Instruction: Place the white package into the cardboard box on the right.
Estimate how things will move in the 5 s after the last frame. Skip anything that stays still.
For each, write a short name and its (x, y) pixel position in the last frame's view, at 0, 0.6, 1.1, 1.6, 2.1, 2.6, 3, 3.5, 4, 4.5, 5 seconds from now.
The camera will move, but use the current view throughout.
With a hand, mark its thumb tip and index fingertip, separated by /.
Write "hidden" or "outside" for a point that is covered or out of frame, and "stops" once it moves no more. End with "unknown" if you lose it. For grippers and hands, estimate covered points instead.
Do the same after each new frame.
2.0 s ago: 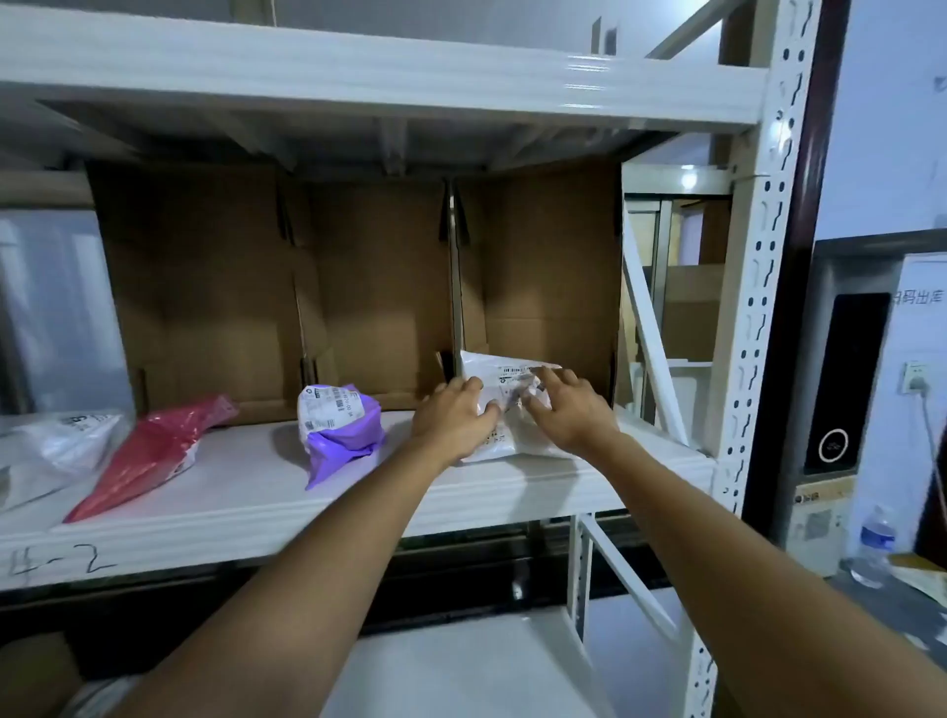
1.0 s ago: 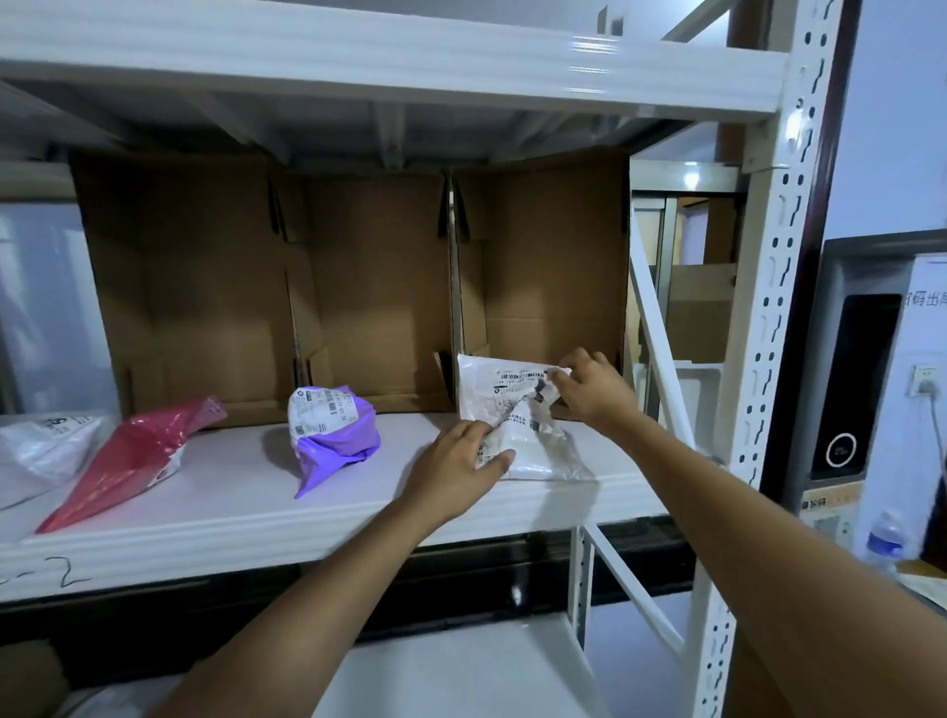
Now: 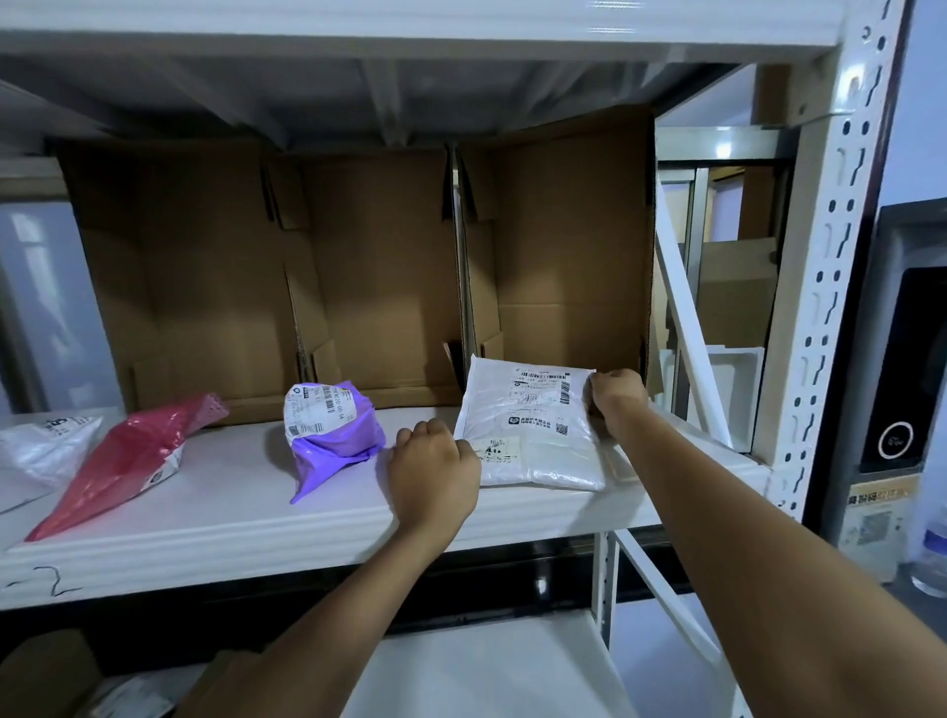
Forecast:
large white mailer bag: (533, 425) (531, 439) (533, 427) (532, 431) (530, 432) (529, 433) (529, 436) (514, 443) (520, 454) (513, 457) (521, 454)
left hand: (448, 444)/(441, 456) (511, 378)/(512, 371) (535, 445)/(537, 401) (530, 445)/(529, 405) (538, 447)/(533, 411) (541, 451)/(536, 421) (537, 450)/(535, 424) (510, 449)/(492, 427) (527, 430)/(530, 406) (529, 438)/(528, 417) (517, 442)/(503, 419)
right hand: (598, 386)/(581, 404) (561, 363)/(570, 371) (521, 419)/(519, 399) (520, 429)/(525, 407) (519, 434)/(523, 415) (520, 447)/(516, 418) (519, 450)/(517, 420) (518, 443)/(521, 426) (497, 403)/(502, 395) (494, 409)/(501, 407) (523, 426)/(538, 412)

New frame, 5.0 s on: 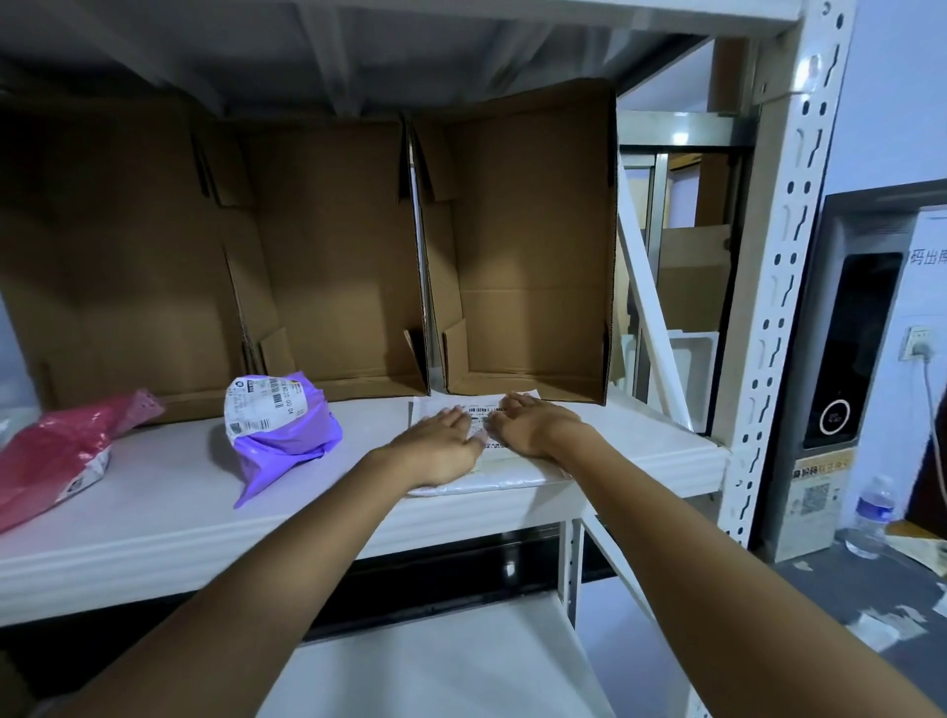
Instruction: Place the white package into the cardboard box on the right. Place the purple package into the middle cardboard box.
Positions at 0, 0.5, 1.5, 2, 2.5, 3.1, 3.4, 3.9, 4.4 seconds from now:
large white mailer bag: (485, 444) (473, 427) (482, 437) (510, 434) stops
purple mailer bag: (280, 428) (280, 428) (280, 428) (271, 422) (277, 436) (281, 433) (269, 450) (225, 461) (240, 469)
left hand: (482, 432)/(467, 408) (478, 450)/(471, 422) (363, 506)/(378, 475) (253, 476)/(222, 513) (177, 501)/(186, 501) (208, 495)/(214, 496) (158, 516)/(164, 514) (151, 397)/(174, 387) (274, 424)/(311, 421)
right hand: (487, 415)/(503, 400) (461, 426)/(464, 417) (466, 437)/(481, 426) (309, 400)/(321, 400) (331, 440)/(321, 434) (354, 432)/(337, 436) (362, 464)/(352, 463) (333, 395)/(342, 380) (213, 411)/(232, 414)

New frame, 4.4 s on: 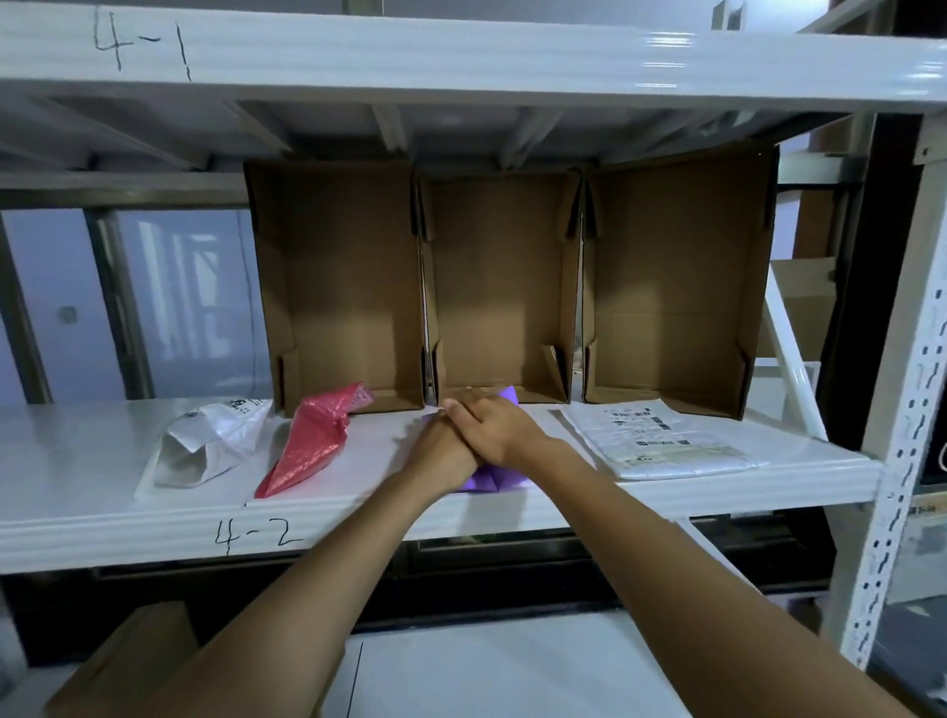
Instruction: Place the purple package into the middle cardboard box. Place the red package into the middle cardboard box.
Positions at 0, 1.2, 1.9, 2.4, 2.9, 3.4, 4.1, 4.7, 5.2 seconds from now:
purple mailer bag: (485, 444) (481, 457) (485, 459) (497, 449) (478, 449) (479, 449) (433, 439) stops
left hand: (503, 412)/(518, 414) (488, 441)/(487, 441) (464, 430)/(456, 409) (476, 463)/(455, 417) (493, 454)/(450, 426) (481, 472)/(446, 431) (324, 490)/(315, 463) (300, 500)/(289, 471) (312, 504)/(307, 497)
right hand: (450, 401)/(447, 406) (471, 403)/(466, 426) (490, 410)/(502, 443) (462, 437)/(458, 421) (474, 426)/(506, 424) (462, 457)/(505, 423) (442, 404)/(471, 385) (342, 476)/(363, 457) (351, 395)/(360, 410)

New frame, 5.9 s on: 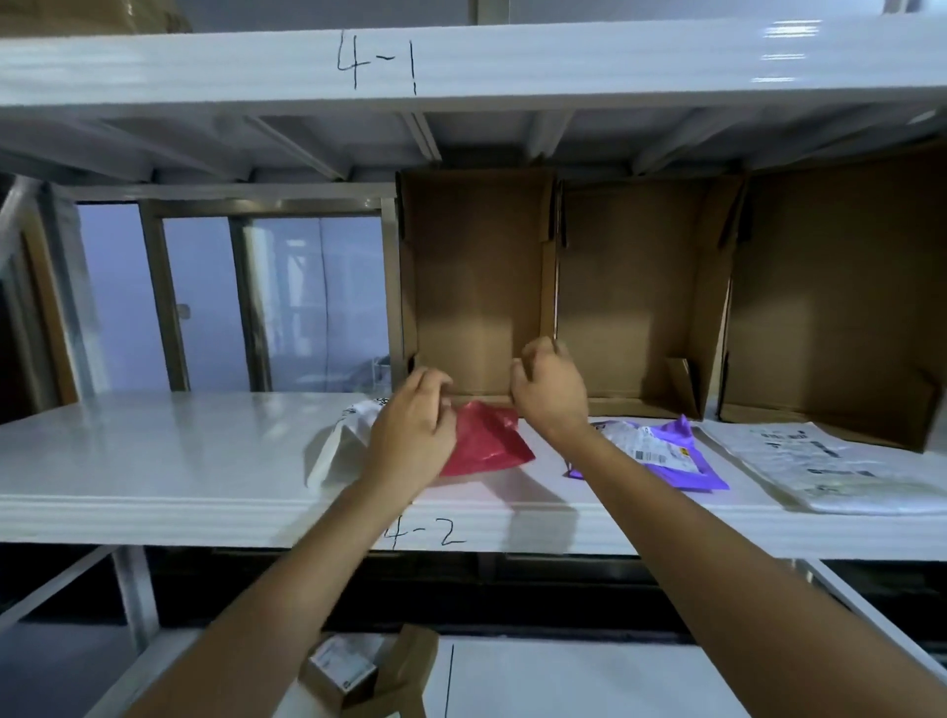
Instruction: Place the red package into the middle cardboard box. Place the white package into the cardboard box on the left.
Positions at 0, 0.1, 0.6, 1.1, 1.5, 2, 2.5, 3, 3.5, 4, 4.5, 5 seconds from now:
red bubble mailer: (481, 441) (481, 441) (492, 462) (487, 461) (485, 463) (485, 465) (482, 465) (500, 449) (500, 452) (478, 457) (489, 457) (489, 457)
small white mailer bag: (345, 441) (345, 441) (345, 441) (345, 441) (345, 441) (345, 441) (345, 441) (345, 441) (345, 441) (345, 441) (356, 440) (365, 434)
left hand: (442, 399)/(452, 384) (461, 400)/(466, 385) (507, 457)/(506, 440) (495, 470)/(491, 453) (500, 463)/(496, 445) (464, 476)/(459, 446) (463, 482)/(454, 450) (485, 478)/(481, 463) (482, 477)/(473, 452) (406, 499)/(413, 493) (342, 476)/(316, 455) (332, 457)/(321, 444)
right hand: (520, 362)/(530, 356) (493, 370)/(497, 371) (502, 419)/(504, 426) (470, 418)/(467, 430) (459, 424)/(469, 432) (463, 438)/(483, 441) (447, 436)/(465, 426) (446, 426)/(451, 439) (485, 464)/(495, 446) (474, 461)/(501, 454) (353, 442)/(366, 400) (378, 436)/(384, 422)

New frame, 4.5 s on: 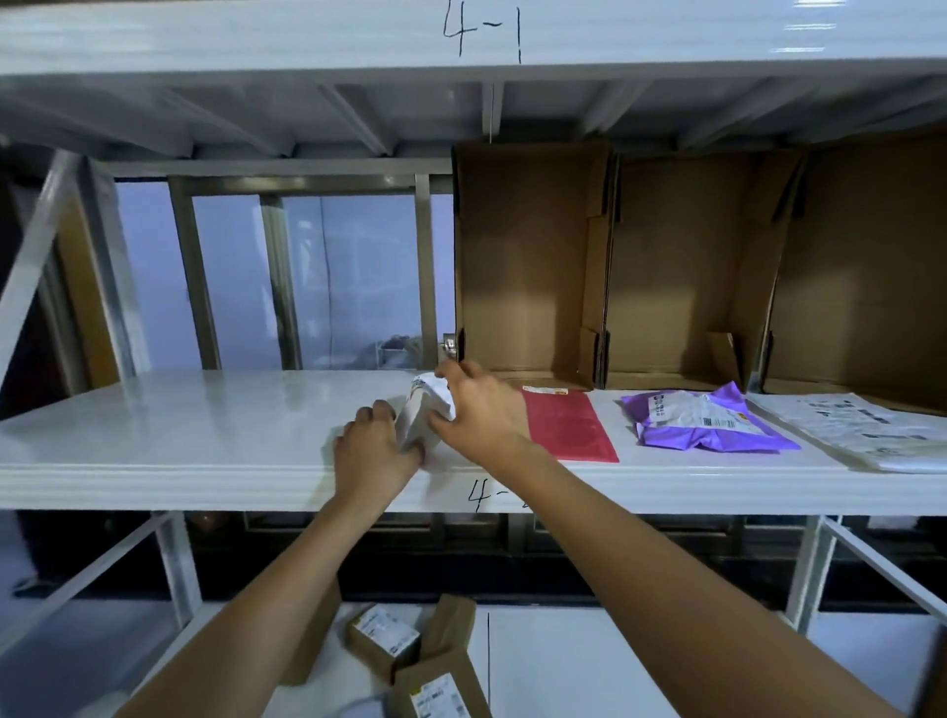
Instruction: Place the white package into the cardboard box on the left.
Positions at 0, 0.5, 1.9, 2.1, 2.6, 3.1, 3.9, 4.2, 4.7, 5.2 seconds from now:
small white mailer bag: (422, 410) (429, 404) (413, 416) (425, 429) (437, 432) (444, 427) (421, 431) (427, 427) (423, 427) (436, 427)
left hand: (418, 443)/(389, 423) (408, 424)/(397, 413) (363, 437)/(361, 413) (367, 439)/(366, 424) (402, 447)/(404, 408) (445, 450)/(448, 416) (405, 419)/(404, 404) (410, 426)/(421, 405) (402, 421)/(400, 405) (431, 419)/(423, 407)
right hand: (433, 409)/(440, 369) (451, 405)/(454, 391) (485, 413)/(485, 408) (506, 396)/(499, 398) (497, 359)/(502, 346) (417, 405)/(428, 403) (431, 423)/(451, 411) (392, 409)/(400, 402) (436, 418)/(459, 401) (442, 416)/(462, 399)

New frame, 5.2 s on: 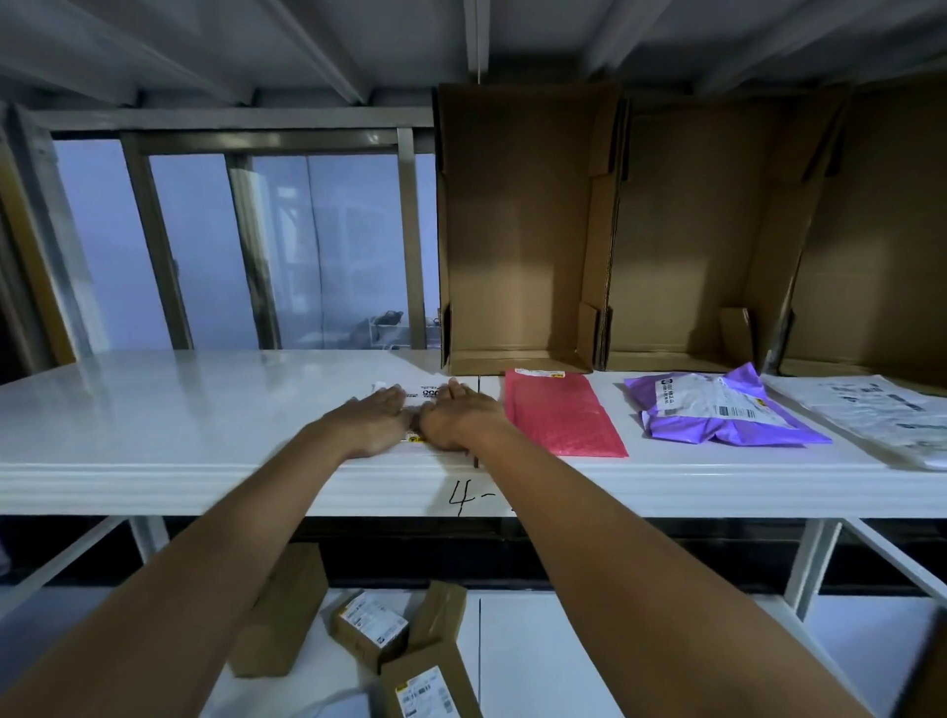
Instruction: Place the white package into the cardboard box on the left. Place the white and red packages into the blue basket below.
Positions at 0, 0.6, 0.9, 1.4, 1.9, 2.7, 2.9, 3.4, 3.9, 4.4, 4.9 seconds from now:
red bubble mailer: (561, 413) (542, 415) (570, 423) (596, 445) (594, 460) (661, 530) (658, 629) outside outside outside outside
small white mailer bag: (419, 415) (414, 412) (424, 417) (567, 424) (575, 416) (642, 543) (655, 691) outside outside outside outside
left hand: (410, 407)/(403, 392) (402, 404)/(363, 396) (410, 414)/(365, 386) (531, 413)/(486, 403) (575, 418)/(557, 399) (609, 553)/(615, 531) (625, 690)/(625, 672) outside outside outside outside
right hand: (424, 403)/(447, 383) (518, 382)/(532, 388) (568, 436)/(559, 413) (651, 396)/(642, 404) (639, 446)/(632, 416) (683, 551)/(700, 554) (711, 697)/(711, 699) outside outside outside outside

